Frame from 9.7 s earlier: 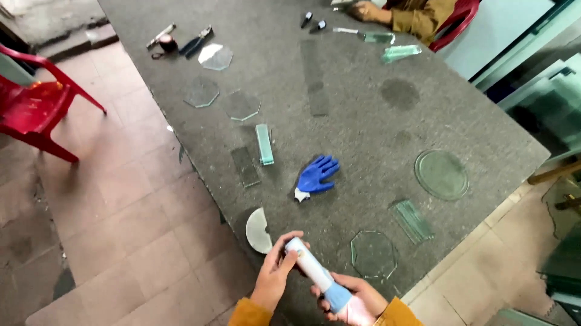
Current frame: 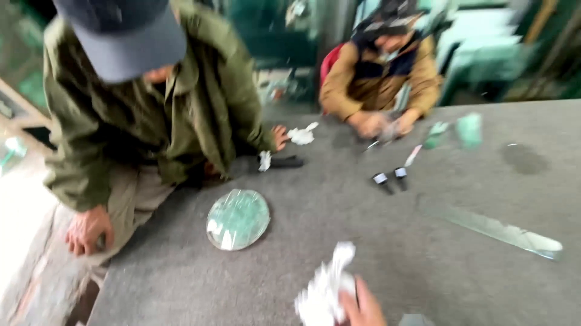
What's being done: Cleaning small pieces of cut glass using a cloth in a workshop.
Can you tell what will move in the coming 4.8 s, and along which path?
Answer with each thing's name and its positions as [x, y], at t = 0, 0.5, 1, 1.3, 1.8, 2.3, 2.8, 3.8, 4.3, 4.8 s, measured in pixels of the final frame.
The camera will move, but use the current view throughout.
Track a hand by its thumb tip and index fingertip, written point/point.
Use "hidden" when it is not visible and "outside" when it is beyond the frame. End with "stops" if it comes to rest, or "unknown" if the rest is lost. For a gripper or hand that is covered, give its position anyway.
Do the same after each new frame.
large crumpled white tissue: [325, 290] outside outside outside stops

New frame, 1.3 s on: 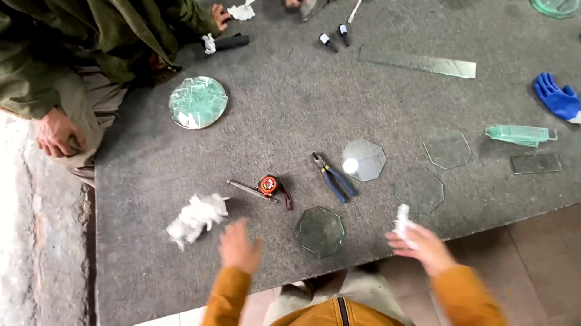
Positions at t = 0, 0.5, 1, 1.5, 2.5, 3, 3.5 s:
polygonal glass piece with small glass feet: [320, 232] [325, 215] [347, 212] [373, 154] [279, 303] outside [282, 316]
small white tissue wad: [404, 225] [352, 222] [355, 223] [403, 219] [392, 272] [352, 275] [392, 276]
left hand: [262, 240]/[245, 218] [301, 248]/[292, 233] [314, 248]/[304, 234] [332, 233]/[328, 216] [318, 267]/[323, 256] [316, 269]/[318, 271] [310, 287]/[309, 286]
right hand: [403, 228]/[397, 224] [355, 223]/[347, 220] [357, 224]/[348, 221] [410, 212]/[397, 209] [379, 264]/[377, 251] [322, 263]/[332, 268] [365, 275]/[360, 262]

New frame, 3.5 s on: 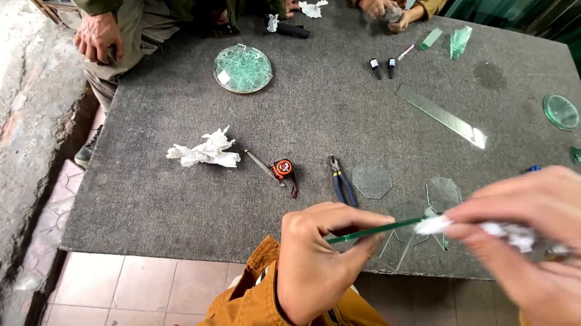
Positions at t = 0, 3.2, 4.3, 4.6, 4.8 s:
polygonal glass piece with small glass feet: [386, 232] [395, 210] [396, 220] [398, 215] [397, 209]
small white tissue wad: [481, 230] [435, 231] [405, 230] [418, 216] [405, 217]
left hand: [386, 230]/[393, 226] [364, 217]/[362, 183] [373, 232]/[365, 207] [375, 236]/[372, 195] [370, 234]/[371, 186]
right hand: [452, 226]/[449, 216] [405, 218]/[406, 206] [384, 183]/[381, 190] [393, 173]/[391, 179] [387, 185]/[381, 181]

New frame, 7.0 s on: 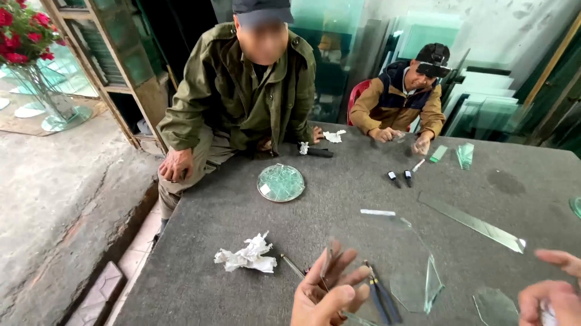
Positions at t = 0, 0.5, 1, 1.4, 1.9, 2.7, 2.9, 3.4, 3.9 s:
polygonal glass piece with small glass feet: [381, 267] [379, 277] [402, 302] outside [345, 315] [350, 313] [348, 311] [353, 309] [357, 307]
small white tissue wad: hidden [471, 307] [473, 297] [437, 294] [443, 253] [351, 301] [356, 294] [355, 301] [361, 305]
left hand: [351, 287]/[337, 248] [342, 291]/[332, 246] [323, 294]/[350, 275] [311, 294]/[375, 289] [291, 286]/[338, 259] [302, 307]/[346, 258] [307, 311]/[340, 263] [317, 318]/[330, 258] [329, 321]/[334, 257]

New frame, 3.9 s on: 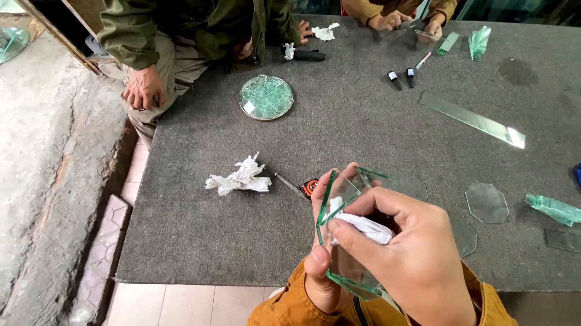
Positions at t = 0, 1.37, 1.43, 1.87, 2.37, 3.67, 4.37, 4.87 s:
polygonal glass piece with small glass feet: [356, 231] [359, 223] [359, 222] [351, 205] [350, 196] [359, 188] [359, 227] [391, 242]
small white tissue wad: [360, 225] [369, 223] [368, 227] [378, 226] [405, 200] [349, 210] [432, 177] [425, 185]
left hand: [323, 251]/[329, 176] [338, 254]/[334, 174] [338, 252]/[333, 173] [340, 234]/[328, 159] [334, 215]/[326, 159] [342, 223]/[342, 161] [299, 256]/[353, 196] [319, 273]/[368, 214]
right hand: [338, 226]/[350, 232] [350, 226]/[361, 232] [350, 229]/[358, 235] [361, 227]/[364, 231] [392, 199]/[400, 191] [356, 192]/[340, 204] [400, 180]/[395, 165] [397, 191]/[396, 193]

